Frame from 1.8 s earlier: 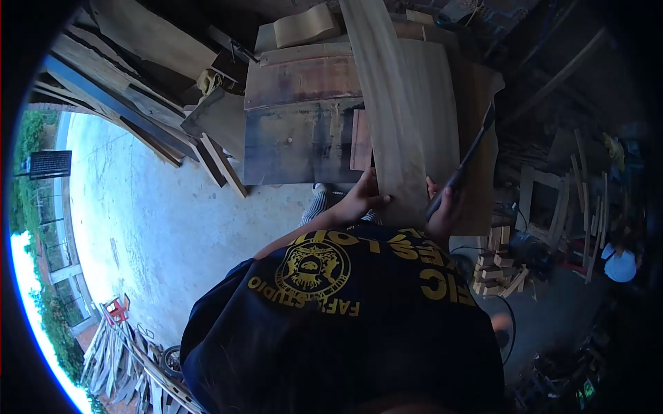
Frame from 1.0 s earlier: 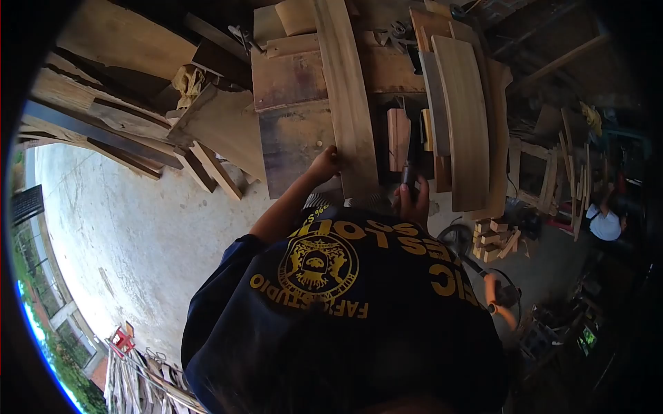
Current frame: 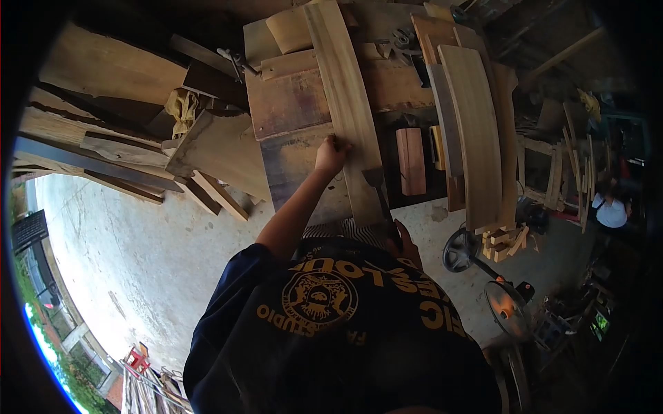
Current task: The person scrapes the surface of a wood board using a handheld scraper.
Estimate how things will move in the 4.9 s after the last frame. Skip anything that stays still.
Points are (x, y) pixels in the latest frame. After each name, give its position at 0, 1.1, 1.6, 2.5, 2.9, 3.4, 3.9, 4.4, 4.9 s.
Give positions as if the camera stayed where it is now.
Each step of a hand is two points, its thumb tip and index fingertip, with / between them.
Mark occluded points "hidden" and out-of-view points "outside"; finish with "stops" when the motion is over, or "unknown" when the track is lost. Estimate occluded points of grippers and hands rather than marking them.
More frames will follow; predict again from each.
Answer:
long light wood board: (350, 103) (352, 122) (350, 117) (351, 135) (348, 133) (346, 125) (345, 115) (345, 100) (350, 104)
metal scraper with dark handle: (384, 207) (379, 216) (377, 198) (371, 182) (369, 180) (366, 171) (356, 157) (348, 136) (339, 104)
left hand: (349, 145)/(335, 137) (351, 174)/(343, 172) (373, 184)/(370, 164) (351, 196)/(353, 172) (351, 199)/(355, 178) (349, 200)/(354, 179) (349, 200)/(352, 178) (348, 197)/(349, 181) (349, 196)/(347, 183)
right hand: (387, 240)/(397, 220) (384, 247)/(392, 224) (379, 225)/(387, 201) (373, 221)/(377, 197) (368, 218)/(373, 195) (368, 214)/(372, 191) (360, 200)/(362, 177) (352, 178)/(354, 154) (341, 141)/(344, 117)

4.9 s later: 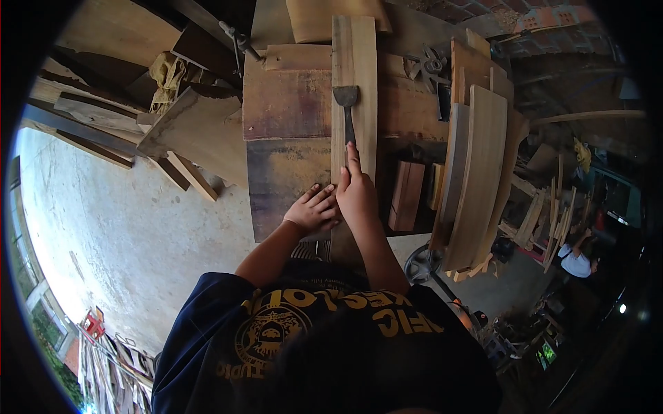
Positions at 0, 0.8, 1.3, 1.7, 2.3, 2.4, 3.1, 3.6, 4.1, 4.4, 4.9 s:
long light wood board: (357, 119) (356, 134) (352, 134) (352, 135) (353, 136) (353, 136) (356, 126) (356, 122) (356, 116) (356, 122) (354, 132)
metal scraper with dark handle: (349, 124) (351, 80) (350, 63) (350, 48) (347, 47) (349, 37) (370, 210) (364, 172) (359, 164) (359, 183) (361, 153)
right hand: (341, 167)/(351, 141) (347, 122)/(355, 96) (346, 104)/(354, 80) (348, 85)/(354, 65) (345, 80)/(352, 60) (350, 66)/(356, 48) (368, 249)/(376, 227) (361, 218)/(369, 194) (357, 209)/(363, 183) (357, 222)/(364, 199) (355, 196)/(364, 171)

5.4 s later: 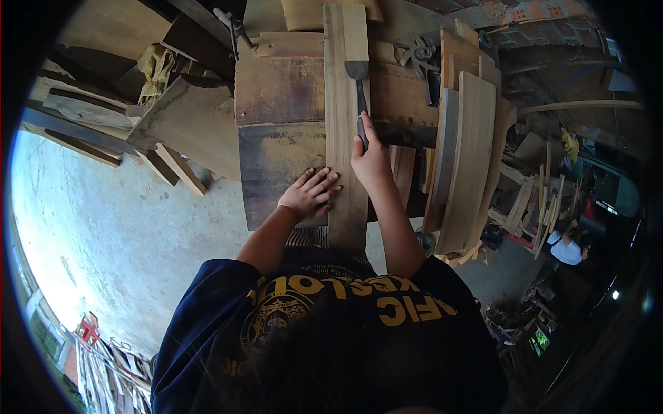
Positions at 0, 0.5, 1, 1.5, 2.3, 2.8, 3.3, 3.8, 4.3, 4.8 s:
long light wood board: (346, 116) (346, 118) (346, 116) (347, 117) (349, 117) (349, 152) (352, 175) (353, 175) (350, 172) (351, 169)
metal scraper with dark handle: (360, 97) (364, 89) (363, 75) (361, 56) (363, 186) (361, 230) (360, 254) (359, 259) (359, 256) (357, 243)
left hand: (328, 206)/(340, 187) (328, 206)/(339, 187) (329, 205)/(338, 186) (329, 204)/(338, 186) (326, 199)/(340, 182) (326, 192)/(336, 173) (339, 181)/(347, 160) stops
right hand: (359, 142)/(366, 116) (362, 127)/(370, 102) (363, 111)/(369, 86) (359, 90)/(367, 69) (365, 223)/(372, 200) (358, 263)/(368, 242) (357, 283)/(364, 268) (357, 286)/(363, 272) (354, 282)/(363, 269) (354, 278)/(360, 261)

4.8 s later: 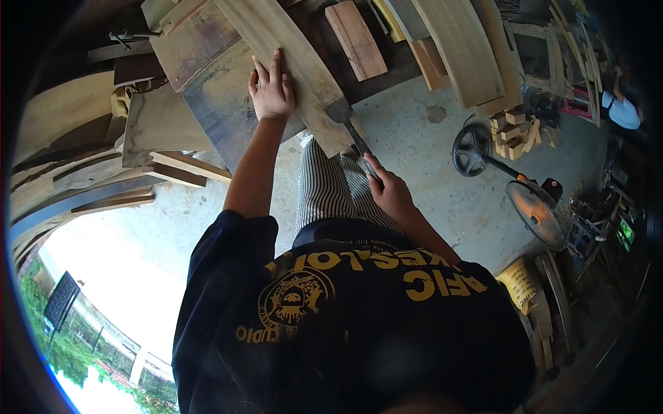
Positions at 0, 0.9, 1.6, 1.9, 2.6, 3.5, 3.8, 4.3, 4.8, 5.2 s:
long light wood board: (290, 57) (282, 39) (267, 23) (265, 22) (277, 35) (278, 39) (278, 34) (276, 31) (266, 32) (270, 42)
metal scraper with dark handle: (355, 137) (344, 118) (355, 136) (332, 101) (341, 112) (352, 133) (374, 152) (434, 167) (406, 160) (369, 169)
left hand: (284, 75)/(277, 51) (284, 76)/(273, 52) (281, 76)/(266, 53) (281, 76)/(268, 52) (283, 77)/(271, 52) (281, 75)/(270, 52) (282, 76)/(270, 51) (338, 97)/(320, 66) (340, 172)/(349, 149) (308, 201)/(301, 182)
right hand: (373, 181)/(370, 157) (360, 158)/(356, 132) (369, 170)/(366, 144) (352, 144)/(349, 117) (357, 154)/(353, 126) (369, 175)/(365, 146) (390, 193)/(391, 162) (427, 210)/(438, 190) (409, 201)/(412, 180) (378, 201)/(379, 182)

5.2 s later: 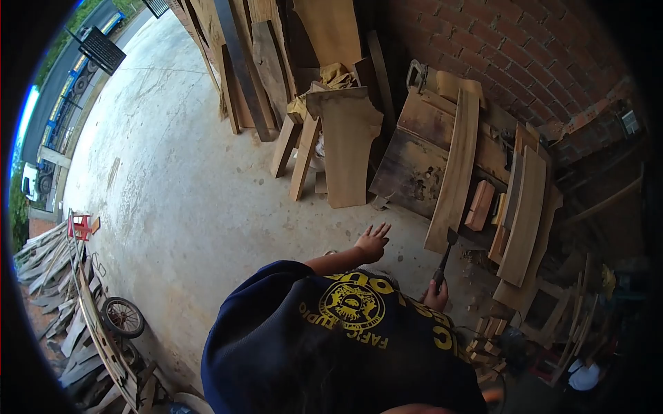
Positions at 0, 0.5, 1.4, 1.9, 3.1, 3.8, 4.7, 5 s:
metal scraper with dark handle: (443, 261) (437, 258) (439, 264) (444, 266) (445, 261) (312, 299) (284, 310) (281, 305)
left hand: (380, 252)/(387, 240) (289, 268)/(287, 263) (405, 254)/(401, 249) (420, 237)/(424, 237) (407, 224)/(405, 221) (293, 275)/(296, 275) (258, 298)/(262, 293) (237, 301)/(240, 300)
right hand: (433, 280)/(437, 275) (429, 274)/(430, 272) (433, 287)/(444, 275) (444, 292)/(451, 276) (446, 286)/(451, 279) (329, 324)/(336, 306) (298, 334)/(305, 318) (286, 327)/(294, 316)

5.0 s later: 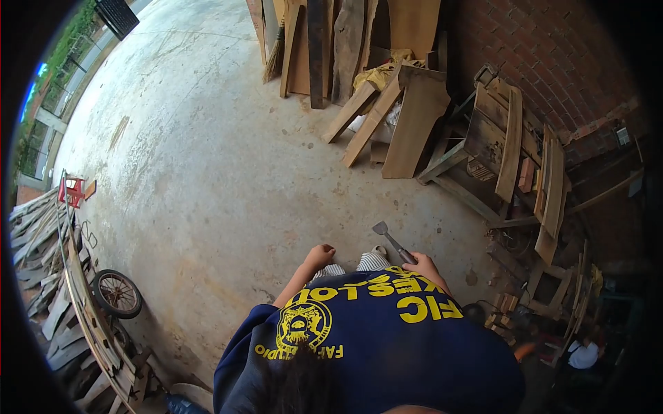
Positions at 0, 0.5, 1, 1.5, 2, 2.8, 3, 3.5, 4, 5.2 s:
long light wood board: (512, 143) (512, 143) (512, 143) (512, 143) (512, 143) (516, 153) (517, 156) (510, 161) (508, 154) (508, 152)
metal scraper with dark handle: (396, 244) (393, 277) (411, 280) (464, 274) (503, 193) (507, 180) (520, 181) (515, 187) (509, 190) (516, 167)
left hand: (334, 248)/(332, 249) (281, 278)/(279, 280) (300, 253)/(298, 255) (395, 228)/(392, 228) (443, 199)/(441, 200) (445, 154)/(442, 156) (441, 161)/(438, 163) (459, 153)/(458, 147) (503, 163)/(504, 148) (501, 163)/(505, 154)
right hand: (404, 266)/(408, 256) (396, 291)/(402, 288) (408, 298)/(413, 298) (458, 288)/(460, 289) (491, 209)/(503, 208) (506, 197)/(512, 193) (509, 194)/(514, 191) (503, 199)/(505, 198) (506, 199)/(507, 205) (516, 174)/(515, 184)

